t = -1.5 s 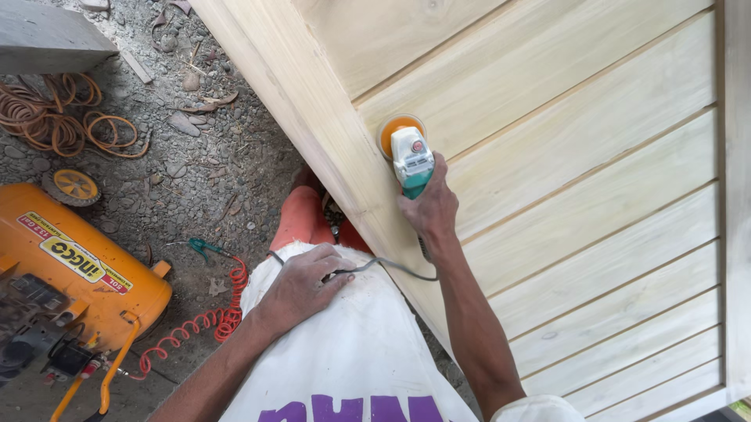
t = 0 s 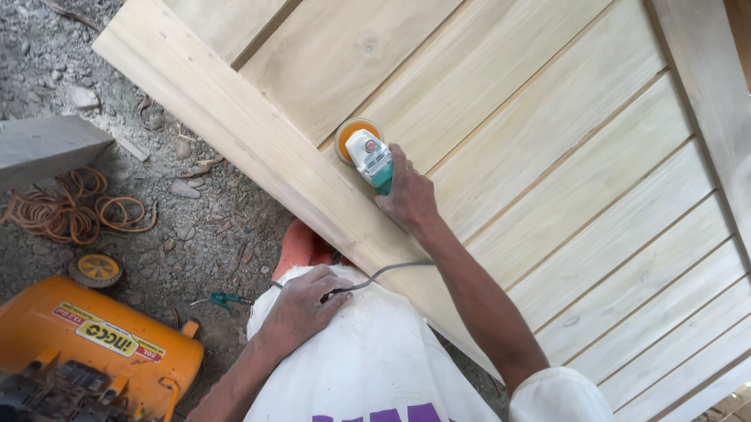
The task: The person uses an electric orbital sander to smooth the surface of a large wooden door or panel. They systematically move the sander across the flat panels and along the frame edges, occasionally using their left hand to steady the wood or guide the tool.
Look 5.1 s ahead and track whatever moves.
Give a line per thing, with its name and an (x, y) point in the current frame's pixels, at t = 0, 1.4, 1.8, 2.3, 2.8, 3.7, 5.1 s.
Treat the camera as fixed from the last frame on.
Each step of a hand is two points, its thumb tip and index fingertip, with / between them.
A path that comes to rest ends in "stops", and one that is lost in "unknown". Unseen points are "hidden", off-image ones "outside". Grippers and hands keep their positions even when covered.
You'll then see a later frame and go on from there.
teal and white electric sander with orange pad: (374, 164) (502, 39) outside outside (486, 76) (518, 55) (543, 34)
gray sander power cord: (375, 275) (418, 213) (421, 186) (421, 185) (407, 226) (416, 215) (409, 206)
left hand: (346, 300)/(345, 289) (346, 262)/(347, 248) (339, 251)/(340, 236) (338, 242)/(340, 230) (335, 251)/(338, 237) (337, 247)/(341, 236) (333, 252)/(339, 242)
right hand: (378, 197)/(393, 143) (484, 72)/(529, 21) (522, 8)/outside (529, 22)/outside (467, 102)/(511, 60) (500, 81)/(550, 40) (518, 54)/(569, 22)

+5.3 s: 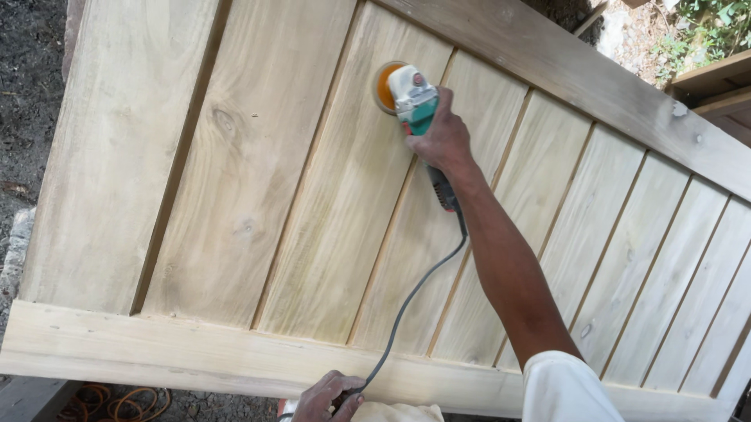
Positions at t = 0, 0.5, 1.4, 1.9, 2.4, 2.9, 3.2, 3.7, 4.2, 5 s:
teal and white electric sander with orange pad: (419, 111) (428, 81) (434, 106) (416, 231) (386, 285) (379, 315) (381, 315) (371, 305) (386, 262) (437, 84)
gray sander power cord: (404, 305) (406, 298) (413, 314) (431, 385) outside outside outside outside (428, 409) (423, 298)
left hand: (360, 395)/(359, 381) (359, 392)/(359, 378) (372, 404)/(368, 388) outside outside outside outside outside outside (380, 390)/(381, 367)
right hand: (411, 137)/(439, 88) (420, 111)/(448, 61) (425, 136)/(451, 89) (414, 255)/(427, 210) (393, 311)/(398, 266) (387, 337)/(390, 292) (389, 339)/(393, 294) (380, 328)/(384, 282) (395, 287)/(399, 239) (433, 113)/(455, 64)

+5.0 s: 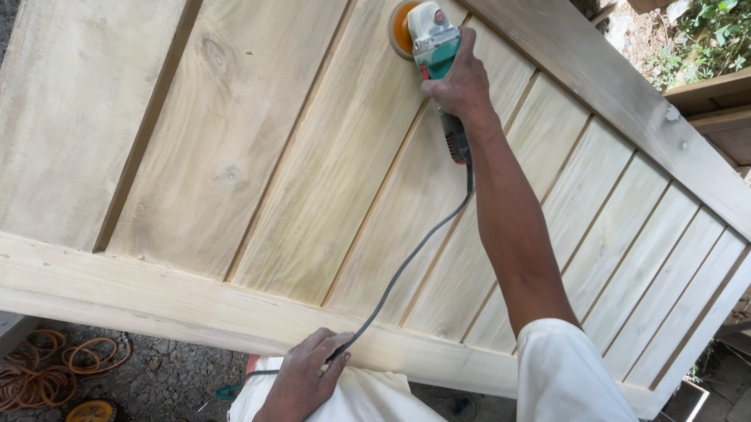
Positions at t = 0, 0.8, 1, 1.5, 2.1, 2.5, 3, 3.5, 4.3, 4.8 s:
teal and white electric sander with orange pad: (438, 54) (411, 34) (418, 38) (373, 153) (294, 274) (301, 251) (299, 254) (303, 255) (293, 266) (333, 288)
gray sander power cord: (399, 271) (391, 265) (384, 269) (367, 355) (343, 420) (336, 416) (336, 418) (342, 417) (342, 421) outside
left hand: (346, 357)/(349, 335) (339, 362)/(341, 342) (341, 368)/(342, 347) (324, 417)/(325, 402) outside outside outside outside outside outside
right hand: (430, 85)/(458, 35) (404, 66)/(432, 12) (403, 65)/(433, 16) (370, 182)/(385, 132) (315, 300)/(306, 251) (315, 283)/(314, 230) (314, 286)/(310, 234) (318, 285)/(317, 233) (310, 291)/(306, 241) (342, 312)/(347, 267)

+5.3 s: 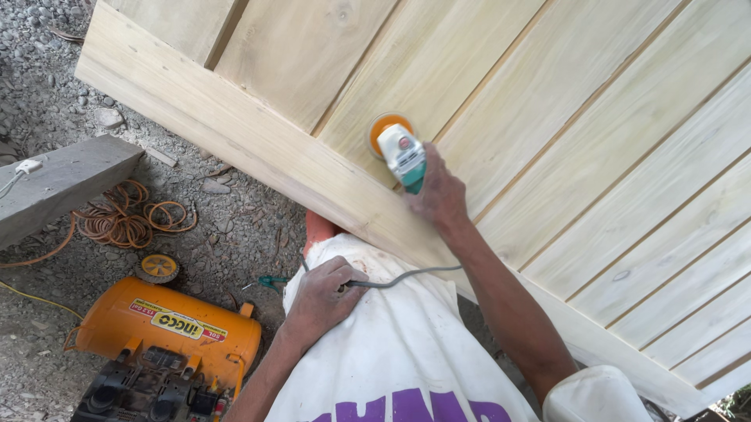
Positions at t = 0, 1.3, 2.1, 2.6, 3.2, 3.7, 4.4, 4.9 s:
teal and white electric sander with orange pad: (406, 161) (542, 13) outside (338, 118) (309, 129) (272, 94) (307, 113) (339, 76)
gray sander power cord: (399, 278) (455, 215) (442, 196) (341, 265) (281, 244) (262, 213) (270, 225) (328, 223)
left hand: (364, 289)/(362, 280) (386, 270)/(391, 257) (374, 262)/(371, 252) (267, 274)/(259, 273) (226, 248)/(218, 246) (211, 242)/(206, 237) (226, 241)/(220, 237) (272, 253)/(267, 251)
right hand: (407, 194)/(429, 142) (525, 47)/outside outside (339, 150)/(353, 88) (308, 158)/(321, 101) (277, 127)/(278, 64) (308, 140)/(314, 84) (343, 110)/(350, 47)

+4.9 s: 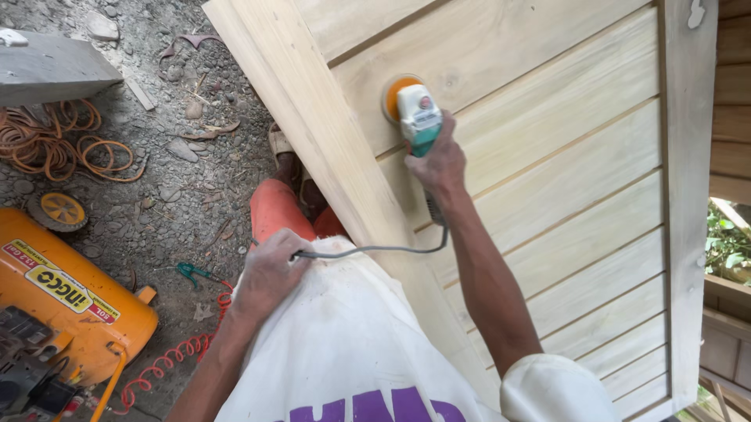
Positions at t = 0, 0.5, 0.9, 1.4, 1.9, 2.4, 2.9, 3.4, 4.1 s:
teal and white electric sander with orange pad: (421, 125) (430, 152) (462, 140) (595, 77) (649, 27) (629, 33) (666, 10) outside (527, 58)
gray sander power cord: (381, 247) (406, 263) (445, 255) (515, 231) (558, 191) (560, 196) (544, 184) (526, 172) (459, 224)
left hand: (312, 255)/(308, 251) (354, 280)/(350, 274) (391, 273)/(386, 269) (453, 276)/(448, 271) (494, 261)/(507, 247) (489, 266)/(502, 254) (472, 269)/(485, 252) (464, 266)/(471, 251) (401, 267)/(399, 259)
right hand: (408, 152)/(444, 110) (421, 182)/(455, 136) (453, 174)/(486, 122) (574, 98)/(620, 60) (630, 40)/(684, 8) (608, 49)/(660, 7) (641, 25)/outside outside (508, 83)/(551, 37)

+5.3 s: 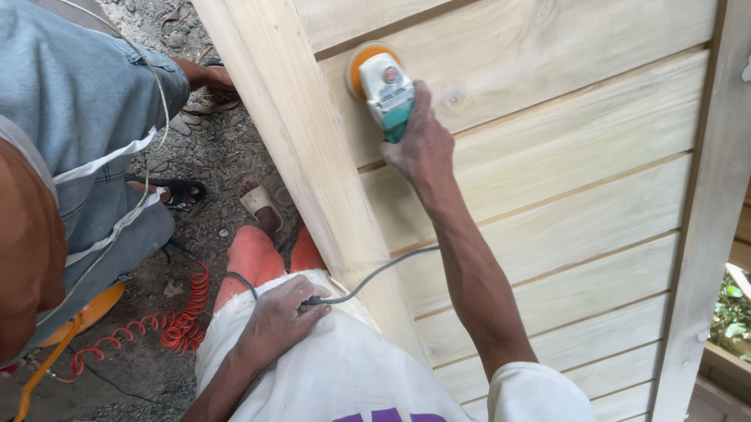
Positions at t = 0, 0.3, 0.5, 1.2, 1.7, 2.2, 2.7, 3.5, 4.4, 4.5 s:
teal and white electric sander with orange pad: (393, 104) (383, 115) (416, 104) (557, 75) (657, 39) (685, 20) (676, 9) (637, 36) (665, 18) (672, 16)
gray sander power cord: (378, 271) (376, 276) (381, 269) (438, 260) (446, 241) (439, 226) (441, 220) (428, 240) (425, 234) (432, 229)
left hand: (325, 311)/(323, 297) (325, 309)/(322, 295) (326, 308)/(324, 294) (349, 312)/(349, 298) (338, 316)/(340, 300) (320, 300)/(324, 285) (323, 296)/(323, 284) stops
right hand: (388, 142)/(420, 80) (382, 154)/(412, 92) (403, 140)/(442, 83) (530, 103)/(589, 62) (626, 58)/(693, 29) (655, 32)/(727, 15) (641, 25)/outside (603, 60)/(668, 31) (626, 37)/(702, 11) (639, 32)/(711, 12)

